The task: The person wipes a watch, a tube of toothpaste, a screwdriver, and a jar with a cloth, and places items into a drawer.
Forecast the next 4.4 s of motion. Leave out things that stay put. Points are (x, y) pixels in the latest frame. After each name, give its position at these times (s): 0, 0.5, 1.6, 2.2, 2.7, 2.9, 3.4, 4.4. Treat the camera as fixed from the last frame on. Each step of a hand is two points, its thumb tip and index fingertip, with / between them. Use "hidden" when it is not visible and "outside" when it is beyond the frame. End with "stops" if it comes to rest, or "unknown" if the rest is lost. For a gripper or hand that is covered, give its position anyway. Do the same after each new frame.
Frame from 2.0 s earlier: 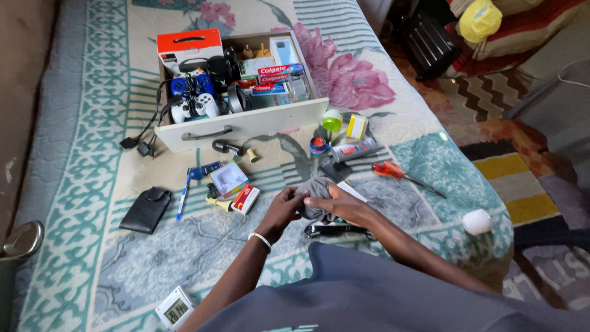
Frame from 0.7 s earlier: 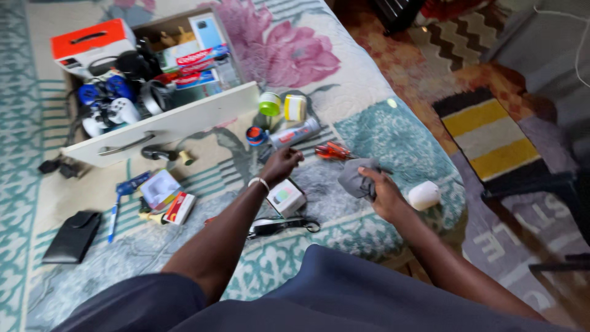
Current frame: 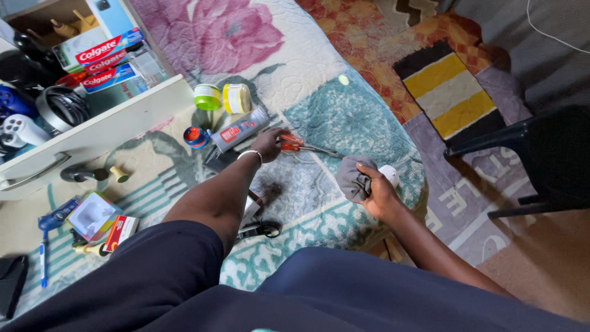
grey cloth: (353, 178) (359, 183) (288, 176) (209, 248) (186, 241) (198, 239) (187, 259) (198, 251)
long screwdriver with orange-red handle: (304, 146) (307, 150) (204, 211) (148, 245) (141, 243) (142, 240) (148, 244) (147, 248)
left hand: (285, 141)/(289, 134) (283, 149)/(282, 144) (152, 198)/(168, 192) (106, 224)/(120, 212) (105, 213)/(119, 204) (103, 216)/(119, 207) (109, 216)/(127, 203) (102, 219)/(123, 207)
right hand: (362, 165)/(354, 165) (366, 170)/(358, 170) (292, 170)/(288, 158) (196, 249)/(194, 233) (180, 253)/(181, 219) (192, 253)/(191, 220) (173, 258)/(178, 253) (185, 266)/(185, 245)

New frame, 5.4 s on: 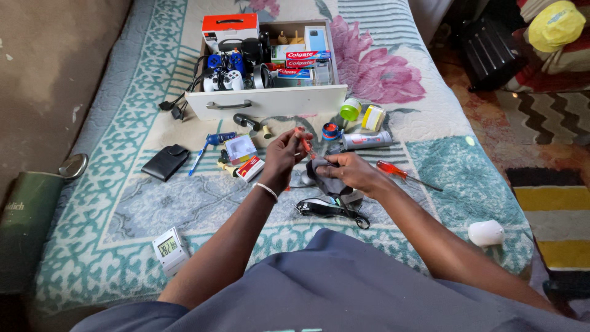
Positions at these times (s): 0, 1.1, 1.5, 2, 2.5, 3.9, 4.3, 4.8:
grey cloth: (326, 177) (323, 181) (313, 173) (309, 168) (305, 148) (307, 135) (308, 134) (302, 129)
long screwdriver with orange-red handle: (311, 155) (298, 149) (301, 152) (297, 136) (301, 118) (305, 139) stops
left hand: (298, 133)/(305, 130) (269, 123)/(280, 119) (283, 132)/(291, 128) (269, 136)/(274, 137) (305, 171)/(302, 168) (293, 183)/(300, 190) (295, 183)/(297, 192) (289, 182)/(294, 189)
right hand: (317, 171)/(313, 169) (323, 169)/(314, 176) (305, 169)/(304, 165) (308, 161)/(303, 161) (302, 140)/(300, 137) (316, 116)/(309, 120) (313, 120)/(309, 126) (315, 108)/(306, 111)

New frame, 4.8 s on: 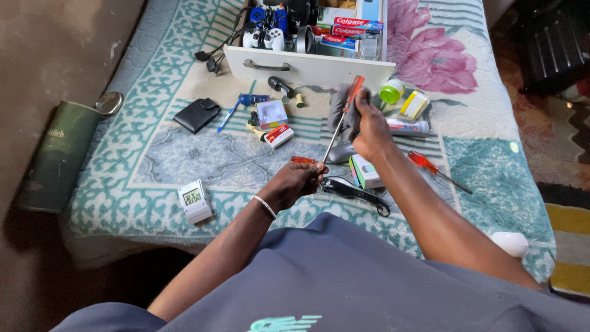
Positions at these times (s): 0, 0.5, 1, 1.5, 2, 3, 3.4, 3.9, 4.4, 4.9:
grey cloth: (343, 111) (326, 119) (338, 94) (376, 86) (381, 59) (375, 55) (375, 54) (375, 59) (387, 76) (377, 96)
long screwdriver with orange-red handle: (342, 118) (335, 89) (331, 70) (304, 28) (312, 9) (321, 29) (315, 33) stops
left hand: (320, 164)/(323, 172) (317, 139)/(325, 147) (301, 102)/(306, 106) (283, 53)/(286, 53) (290, 21)/(292, 20) (298, 23)/(301, 25) (297, 29)/(301, 31) (301, 29)/(298, 31) (298, 44)/(293, 40) (311, 91)/(309, 92)
right hand: (362, 89)/(351, 92) (328, 107)/(324, 111) (333, 81)/(330, 85) (372, 80)/(373, 79) (384, 66)/(384, 53) (381, 66)/(378, 50) (381, 65)/(378, 48) (382, 70)/(378, 53) (388, 72)/(387, 69) (392, 79)/(386, 80)

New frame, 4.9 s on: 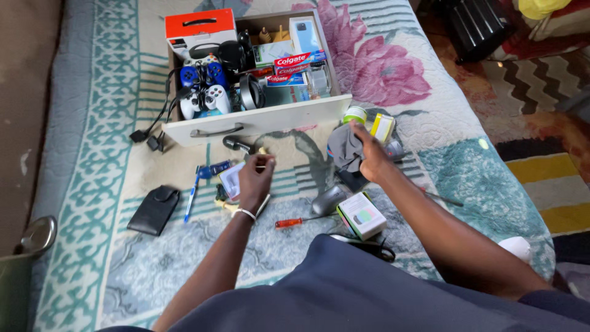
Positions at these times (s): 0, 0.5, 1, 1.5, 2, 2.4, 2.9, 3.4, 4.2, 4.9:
grey cloth: (345, 148) (334, 217) (372, 241) (436, 229) (454, 224) (455, 220) (456, 210) (458, 210) (412, 175) (368, 204)
jar with yellow lid: (383, 127) (383, 127) (383, 127) (383, 127) (383, 127) (383, 127) (365, 129) (368, 131) (362, 159) (329, 194)
left hand: (272, 160)/(270, 159) (327, 209)/(331, 205) (359, 226)/(365, 225) (341, 216)/(345, 220) (352, 168)/(351, 174) (363, 136)/(356, 136) (369, 120)/(360, 127) (375, 123)/(359, 129) (387, 164)/(351, 153) (345, 227)/(319, 196)
right hand: (356, 127)/(349, 128) (338, 202)/(329, 201) (371, 235)/(364, 219) (443, 218)/(432, 208) (457, 198)/(451, 199) (455, 197)/(452, 200) (456, 186)/(450, 190) (457, 187)/(449, 191) (411, 164)/(405, 156) (363, 189)/(348, 182)

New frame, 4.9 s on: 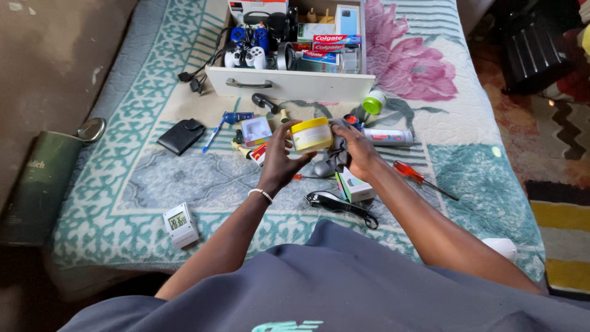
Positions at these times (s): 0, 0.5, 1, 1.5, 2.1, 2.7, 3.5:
grey cloth: (340, 145) (312, 145) (321, 154) (327, 155) (351, 155) (361, 137) (368, 143)
jar with yellow lid: (312, 136) (295, 142) (319, 142) (324, 141) (337, 142) (340, 145) (341, 137)
left hand: (314, 157)/(298, 124) (313, 157)/(297, 126) (330, 163)/(321, 133) (333, 157)/(326, 129) (342, 162)/(330, 128) (343, 160)/(328, 127) (339, 156)/(322, 120)
right hand: (336, 128)/(328, 123) (326, 147)/(301, 137) (334, 157)/(315, 154) (341, 158)/(324, 151) (368, 156)/(347, 142) (363, 154)/(358, 132) (377, 135)/(368, 127)

